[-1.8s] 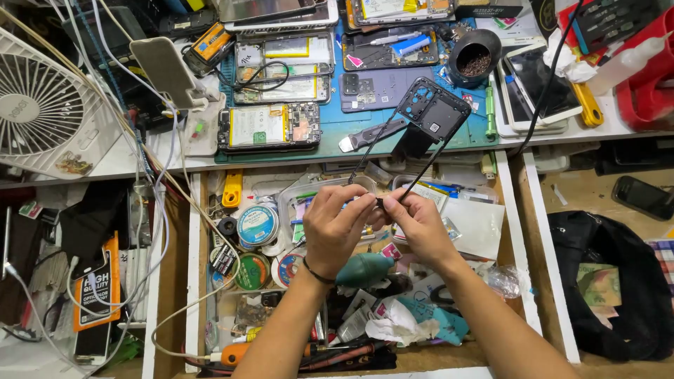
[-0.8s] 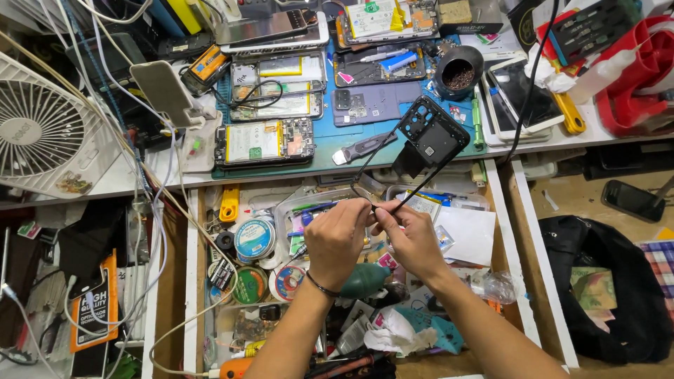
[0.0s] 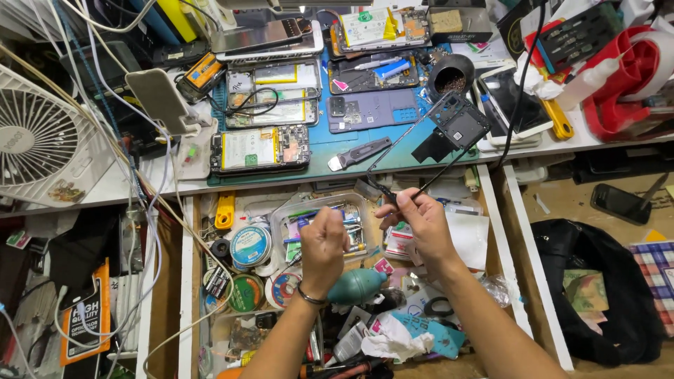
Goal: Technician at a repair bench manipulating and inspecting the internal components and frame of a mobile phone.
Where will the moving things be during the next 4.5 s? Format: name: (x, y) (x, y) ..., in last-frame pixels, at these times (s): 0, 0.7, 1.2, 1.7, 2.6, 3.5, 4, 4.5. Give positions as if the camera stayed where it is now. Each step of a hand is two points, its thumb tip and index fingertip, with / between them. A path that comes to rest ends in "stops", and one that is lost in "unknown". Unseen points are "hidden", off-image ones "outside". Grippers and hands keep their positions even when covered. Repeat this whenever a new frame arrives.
black phone midframe: (424, 151) (410, 156) (413, 162) (410, 162) stops
left hand: (337, 213)/(345, 240) (368, 215)/(343, 176) (362, 211)/(345, 179) (361, 208)/(347, 179) (351, 205)/(346, 180) (356, 209)/(344, 183) stops
right hand: (398, 194)/(387, 201) (380, 207)/(371, 214) (378, 211)/(367, 216) stops

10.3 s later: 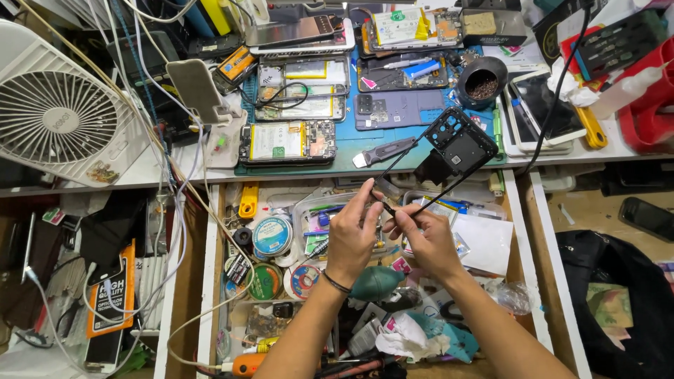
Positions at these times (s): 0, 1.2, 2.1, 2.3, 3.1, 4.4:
left hand: (379, 203)/(370, 180) (382, 205)/(370, 179) (386, 211)/(388, 203) (390, 214)/(394, 211) (387, 212)/(392, 212) (383, 216)/(395, 213)

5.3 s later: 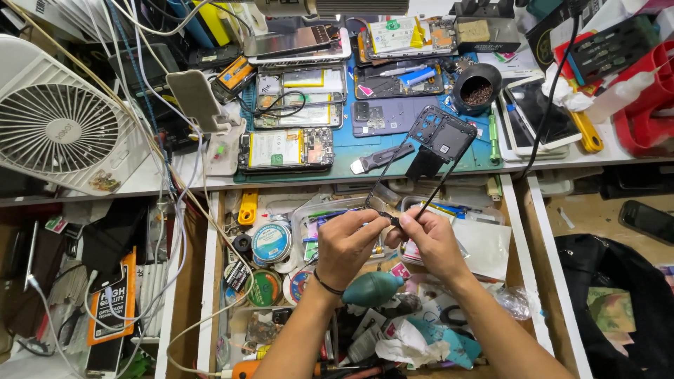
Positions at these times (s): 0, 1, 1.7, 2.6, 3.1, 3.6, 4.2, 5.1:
black phone midframe: (420, 164) (426, 164) (376, 202) (415, 239) stops
left hand: (381, 221)/(390, 222) (383, 222)/(389, 221) (394, 233)/(342, 178) (388, 265)/(372, 198) (278, 178)/(289, 114) (275, 168)/(295, 112) (275, 174)/(299, 118) (280, 177)/(298, 116)
right hand: (399, 216)/(392, 231) (403, 215)/(394, 229) (374, 247)/(376, 228) (507, 187)/(494, 173) (465, 184)/(453, 194) stops

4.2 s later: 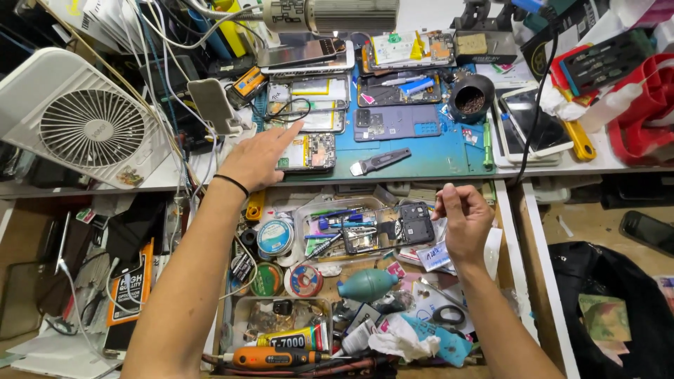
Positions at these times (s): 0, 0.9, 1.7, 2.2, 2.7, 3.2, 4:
black phone midframe: (388, 230) (388, 230) (388, 230) (388, 230) (391, 229) (394, 228) (410, 186)
opened phone with exposed yellow-edged battery: (294, 152) (294, 153) (294, 146) (375, 196) (391, 210) (451, 182) (412, 190)
left hand: (278, 173)/(301, 122) (283, 176)/(302, 121) (285, 174)/(285, 134) (384, 231)/(353, 188) (370, 215)/(371, 193) (382, 255)/(386, 198) (413, 223)/(359, 173)
right hand: (448, 185)/(439, 198) (449, 185)/(440, 197) (450, 184)/(438, 199) (382, 224)/(369, 207) (401, 209)/(391, 197) (463, 191)/(463, 168) (425, 209)/(425, 182)

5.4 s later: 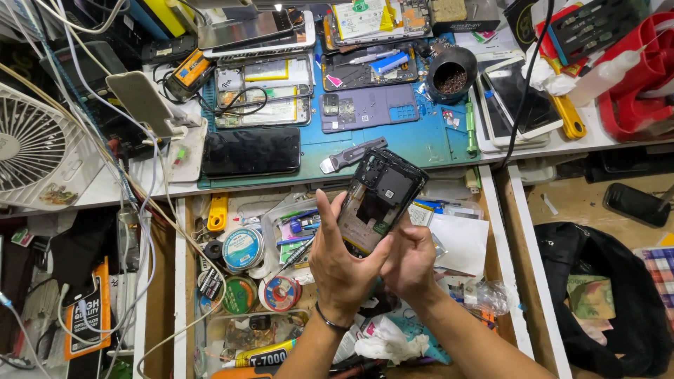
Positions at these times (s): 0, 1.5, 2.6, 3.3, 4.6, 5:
black phone midframe: (377, 204) (377, 207) (381, 213) (394, 206) (396, 206) (402, 205)
left hand: (389, 235)/(317, 198) (390, 235)/(325, 201) (391, 235)/(329, 200) (385, 235)/(317, 193) (386, 238)/(343, 192) (388, 238)/(338, 189)
right hand: (405, 226)/(382, 196) (401, 233)/(368, 207) (404, 234)/(375, 198) stops

